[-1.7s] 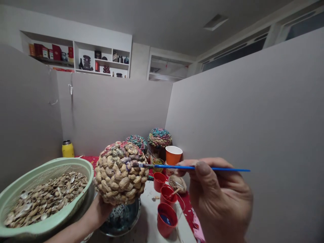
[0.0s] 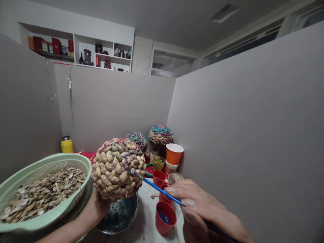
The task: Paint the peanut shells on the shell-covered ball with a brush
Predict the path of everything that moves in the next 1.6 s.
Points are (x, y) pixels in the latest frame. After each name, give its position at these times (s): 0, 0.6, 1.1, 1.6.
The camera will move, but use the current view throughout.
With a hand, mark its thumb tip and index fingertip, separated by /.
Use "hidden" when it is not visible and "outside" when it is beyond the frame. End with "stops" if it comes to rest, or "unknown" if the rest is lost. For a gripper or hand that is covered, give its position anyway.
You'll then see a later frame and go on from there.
blue paintbrush: (179, 202) (171, 207) (170, 204) (173, 205)
right hand: (176, 210)/(179, 206) (176, 217)/(172, 207) (168, 223)/(172, 208) (174, 218)/(171, 212)

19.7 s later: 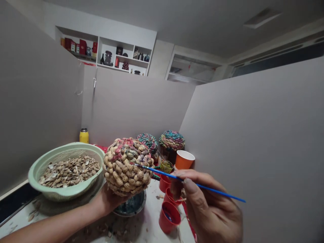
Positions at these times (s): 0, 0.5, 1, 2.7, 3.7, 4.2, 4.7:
peanut-shell-covered ball: hidden (130, 169) (129, 169) hidden (124, 166) (124, 167) hidden
blue paintbrush: (184, 181) (184, 197) (177, 200) (177, 203) (185, 203) stops
right hand: (184, 180)/(178, 177) (180, 196)/(174, 193) (180, 206)/(170, 198) (183, 215)/(169, 202) (187, 204)/(175, 199) (185, 201)/(178, 199) (183, 204)/(177, 202)

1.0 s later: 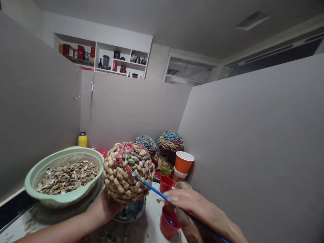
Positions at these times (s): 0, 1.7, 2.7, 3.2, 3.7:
blue paintbrush: (174, 203) (173, 207) (182, 206) stops
right hand: (177, 209)/(167, 202) (180, 218)/(166, 206) (184, 208)/(171, 202) (182, 204)/(174, 203) (180, 207)/(173, 205)

